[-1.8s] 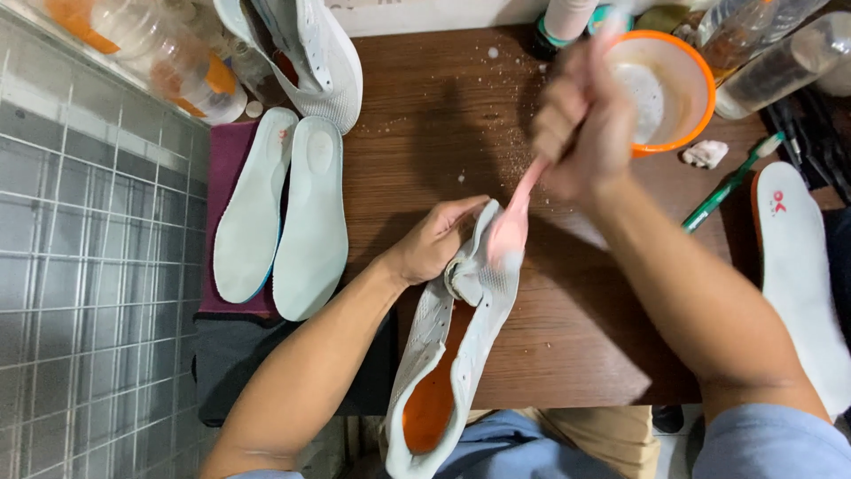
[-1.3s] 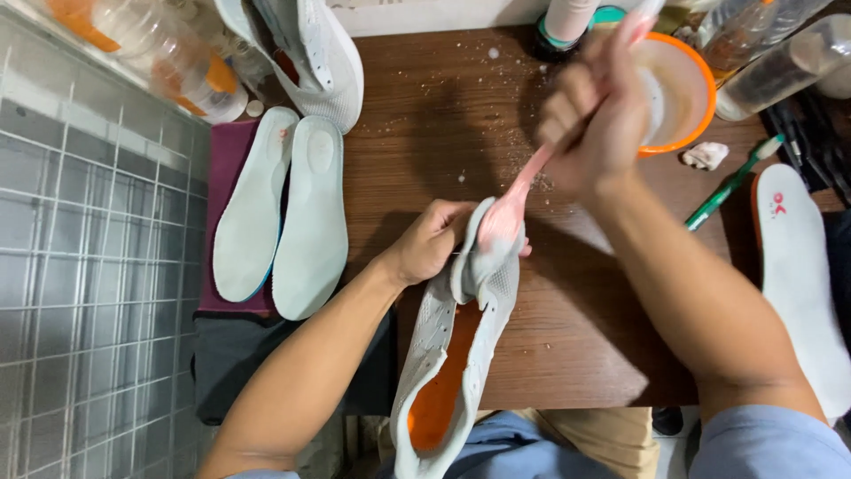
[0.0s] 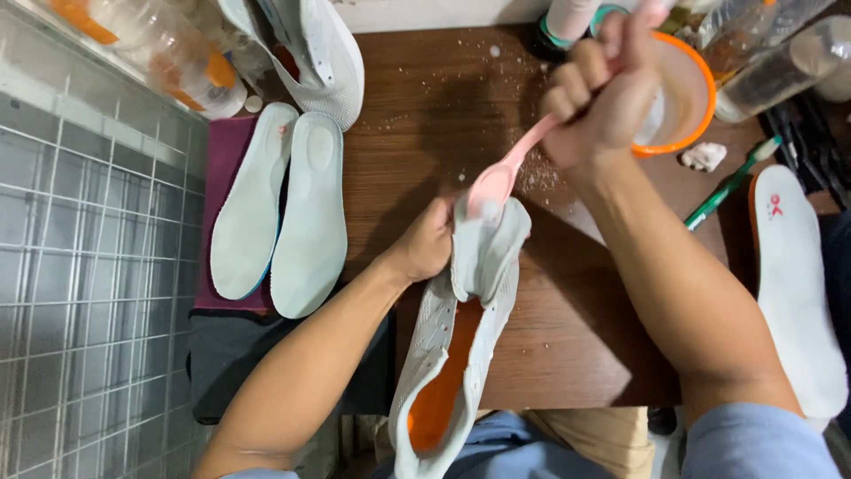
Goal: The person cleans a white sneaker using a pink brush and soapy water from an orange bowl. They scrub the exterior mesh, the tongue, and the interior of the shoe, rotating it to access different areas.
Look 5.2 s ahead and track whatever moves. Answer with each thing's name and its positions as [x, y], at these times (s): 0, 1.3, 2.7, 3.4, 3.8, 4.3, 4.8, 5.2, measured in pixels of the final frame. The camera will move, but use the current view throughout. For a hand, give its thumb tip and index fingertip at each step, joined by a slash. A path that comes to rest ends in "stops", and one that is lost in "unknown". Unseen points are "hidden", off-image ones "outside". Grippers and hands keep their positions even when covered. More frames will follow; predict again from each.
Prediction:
pink brush: [535, 136] [650, 126] [557, 184] [585, 134] [578, 161] [571, 146] [549, 175] [548, 185]
left hand: [489, 218]/[502, 221] [501, 237]/[516, 248] [495, 220]/[498, 240] [493, 216]/[501, 230] [490, 215]/[500, 221] [495, 219]/[494, 219] [497, 219]/[497, 222] [490, 210]/[501, 225]
right hand: [647, 12]/[604, 71] outside/[828, 50] [712, 20]/[649, 86] outside/[685, 66] [745, 19]/[679, 88] [729, 14]/[670, 79] [694, 33]/[632, 108] [690, 28]/[640, 101]

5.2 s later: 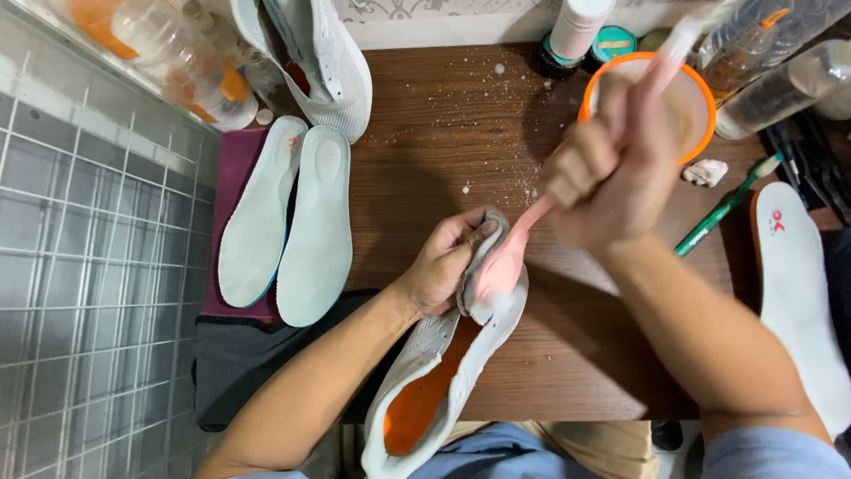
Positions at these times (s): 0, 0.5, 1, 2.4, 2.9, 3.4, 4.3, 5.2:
pink brush: [549, 201] [573, 159] [564, 170] [593, 152] [580, 153] [613, 150] [575, 192] [627, 139]
left hand: [493, 223]/[503, 237] [492, 220]/[499, 234] [495, 230]/[496, 242] [502, 235]/[515, 260] [506, 235]/[525, 259] [506, 238]/[516, 269] [495, 241]/[505, 254] [493, 246]/[502, 224]
right hand: [686, 56]/[639, 122] [707, 42]/[651, 95] [693, 45]/[640, 103] [734, 26]/[673, 85] [707, 32]/[663, 91] [767, 14]/[729, 70] [708, 67]/[649, 122] [807, 59]/[743, 93]

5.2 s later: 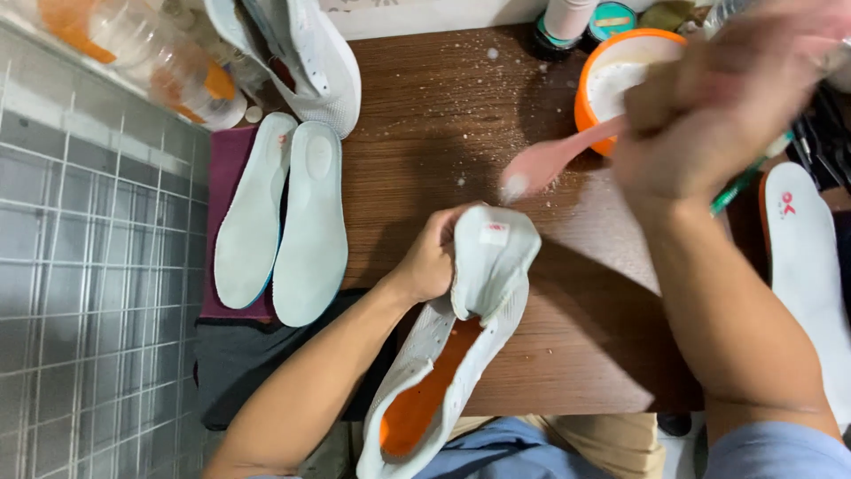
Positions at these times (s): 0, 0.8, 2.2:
pink brush: [605, 130] [596, 134] [620, 117]
left hand: [483, 243]/[490, 220] [495, 245]/[490, 256] [489, 232]/[496, 240]
right hand: [788, 37]/[725, 75] [782, 24]/[714, 51] [793, 7]/[756, 53]

